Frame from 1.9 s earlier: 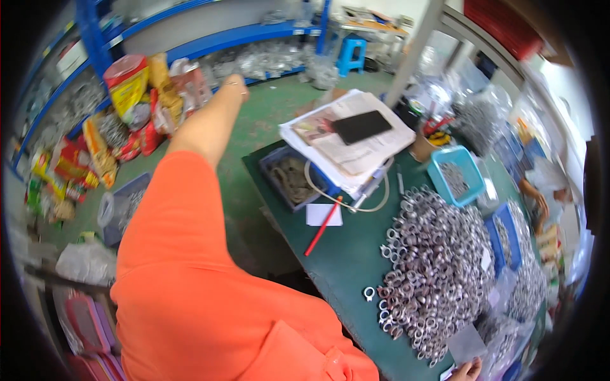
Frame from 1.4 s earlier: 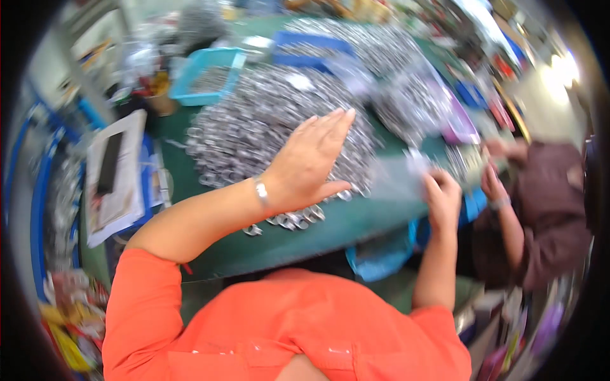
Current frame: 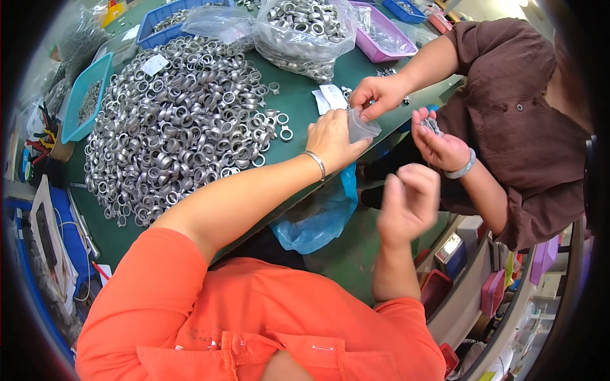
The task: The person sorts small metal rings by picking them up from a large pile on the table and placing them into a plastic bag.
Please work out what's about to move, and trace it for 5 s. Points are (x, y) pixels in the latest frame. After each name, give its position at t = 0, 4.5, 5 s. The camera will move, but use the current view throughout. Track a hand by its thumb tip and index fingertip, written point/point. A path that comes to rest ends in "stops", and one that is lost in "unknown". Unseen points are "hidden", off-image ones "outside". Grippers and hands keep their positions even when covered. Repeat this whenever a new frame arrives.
left hand: (367, 144)/(346, 121) (170, 275)/(168, 264) (119, 368)/(110, 352)

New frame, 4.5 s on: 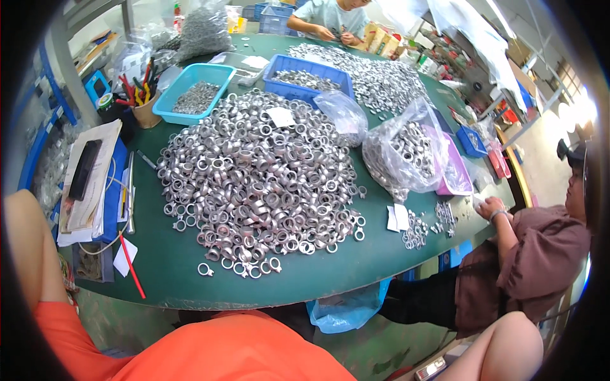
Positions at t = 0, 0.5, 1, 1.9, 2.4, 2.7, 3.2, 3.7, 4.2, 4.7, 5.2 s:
left hand: (270, 313)/(267, 303) outside/(241, 371) unknown

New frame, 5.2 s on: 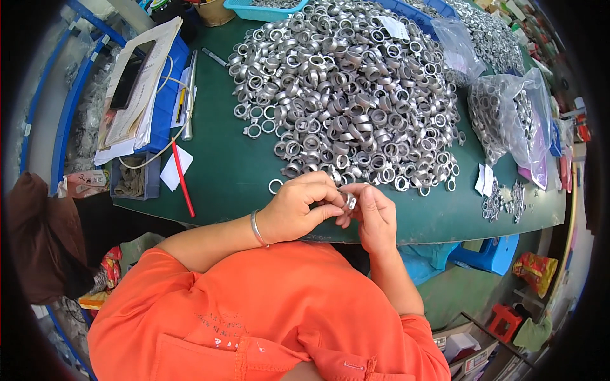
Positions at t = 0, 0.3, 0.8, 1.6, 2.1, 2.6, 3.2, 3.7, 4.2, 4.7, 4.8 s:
silver metal ring: hidden hidden hidden (332, 184) (331, 184) (327, 179) (338, 183) (337, 200) (351, 216) (323, 228) (322, 226)
left hand: (337, 210)/(339, 206) (330, 188)/(339, 203) (337, 196)/(336, 199) (326, 186)/(327, 188) (322, 187)/(324, 190) (321, 182)/(322, 186) (325, 191)/(330, 193) (330, 203)/(333, 205) (339, 226)/(342, 222) (334, 213)/(336, 220) (334, 212)/(335, 217)
right hand: (358, 193)/(344, 190) (342, 215)/(349, 204) (345, 185)/(354, 181) (337, 191)/(336, 187) (337, 192)/(335, 186) (333, 187)/(330, 182) (343, 188)/(343, 191) (337, 210)/(340, 206) (363, 205)/(347, 204) (368, 200)/(370, 192) (366, 201)/(368, 195)

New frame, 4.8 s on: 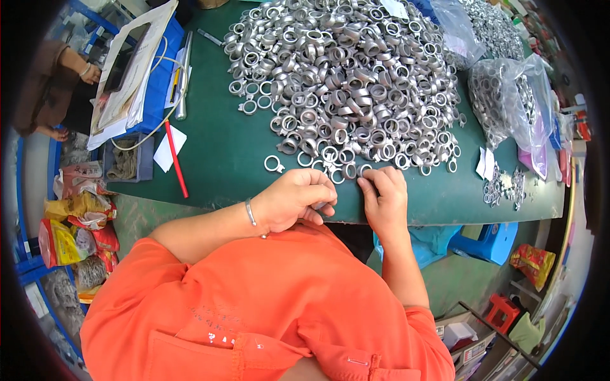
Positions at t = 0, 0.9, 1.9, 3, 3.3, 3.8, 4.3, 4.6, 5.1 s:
handful of silver metal rings: hidden (321, 178) (331, 167) (327, 165) (319, 162) (314, 186) (316, 171) (320, 181) (321, 188)
silver metal ring: hidden hidden hidden hidden hidden hidden (353, 168) (352, 177) (339, 181)
left hand: (333, 190)/(334, 195) (342, 187)/(344, 184) (351, 174)/(358, 163) (351, 169)/(354, 164) (345, 168)/(344, 172) (333, 169)/(333, 175) (342, 175)/(344, 172) (346, 187)/(347, 182) (331, 158)/(341, 175)
right hand: (366, 180)/(368, 173) (353, 195)/(377, 180) (357, 185)/(363, 183) (379, 156)/(369, 155) (365, 182)/(382, 160) (363, 154)/(364, 146) (353, 182)/(358, 178) (357, 187)/(355, 181) (343, 198)/(347, 191)

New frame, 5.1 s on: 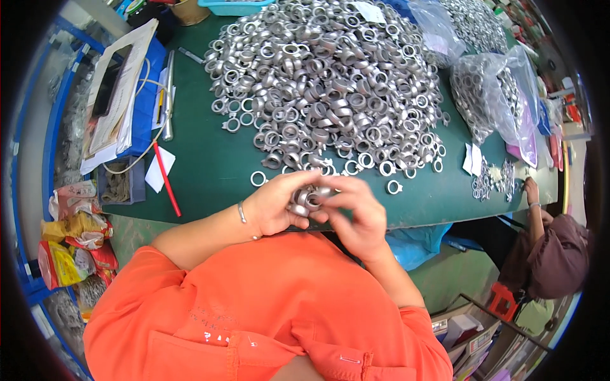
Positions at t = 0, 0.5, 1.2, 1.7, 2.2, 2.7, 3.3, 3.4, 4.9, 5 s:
handful of silver metal rings: (307, 200) (324, 195) (320, 205) (305, 210) (288, 195) (294, 186) (301, 197) (301, 196) hidden hidden
silver metal ring: (393, 187) (376, 192) (352, 203) (321, 204) hidden hidden hidden hidden hidden hidden
silver metal ring: hidden hidden hidden hidden (330, 172) (330, 183) (332, 197) (332, 197) hidden hidden
left hand: (315, 170)/(326, 186) (347, 200)/(348, 201) (340, 216)/(344, 208) (319, 184)/(328, 192) (309, 185)/(310, 188) (317, 194)/(318, 185) (321, 204)/(325, 191) (321, 203)/(324, 189) (327, 181)/(336, 181) (327, 181)/(336, 181)
right hand: (329, 208)/(332, 202) (373, 202)/(375, 201) (374, 193)/(356, 189) (329, 213)/(332, 207) (332, 180)/(334, 170) (337, 193)/(335, 172) (336, 202)/(358, 196) (338, 201)/(356, 195) (413, 168)/(419, 159) (415, 166)/(420, 156)

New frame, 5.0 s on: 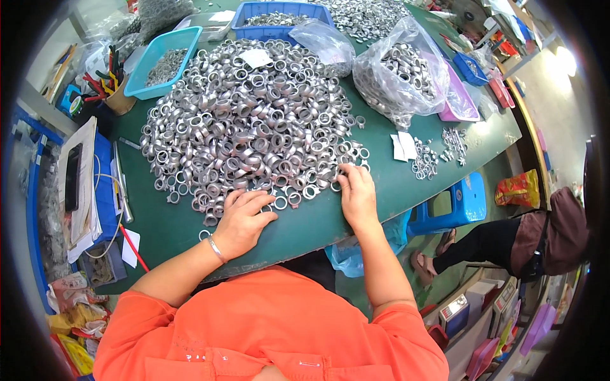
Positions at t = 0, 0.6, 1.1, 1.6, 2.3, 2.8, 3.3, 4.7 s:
silver metal ring: hidden (300, 208) (285, 226) (260, 248) (264, 248) (260, 244) (256, 240) (251, 237)
silver metal ring: hidden hidden (291, 198) (291, 198) (291, 198) (291, 198) (291, 198) (266, 227)
left hand: (265, 221)/(272, 218) (279, 226)/(279, 221) (277, 234)/(274, 232) (270, 225)/(277, 233) (275, 227)/(283, 233) (273, 231)/(277, 230) (276, 242)/(276, 237) (270, 237)/(270, 233)
right hand: (343, 178)/(344, 167) (298, 221)/(306, 213) (297, 215)/(288, 207) (299, 216)/(295, 211) (291, 223)/(290, 215) (282, 237)/(285, 230) (291, 220)/(279, 221) (283, 228)/(281, 223)

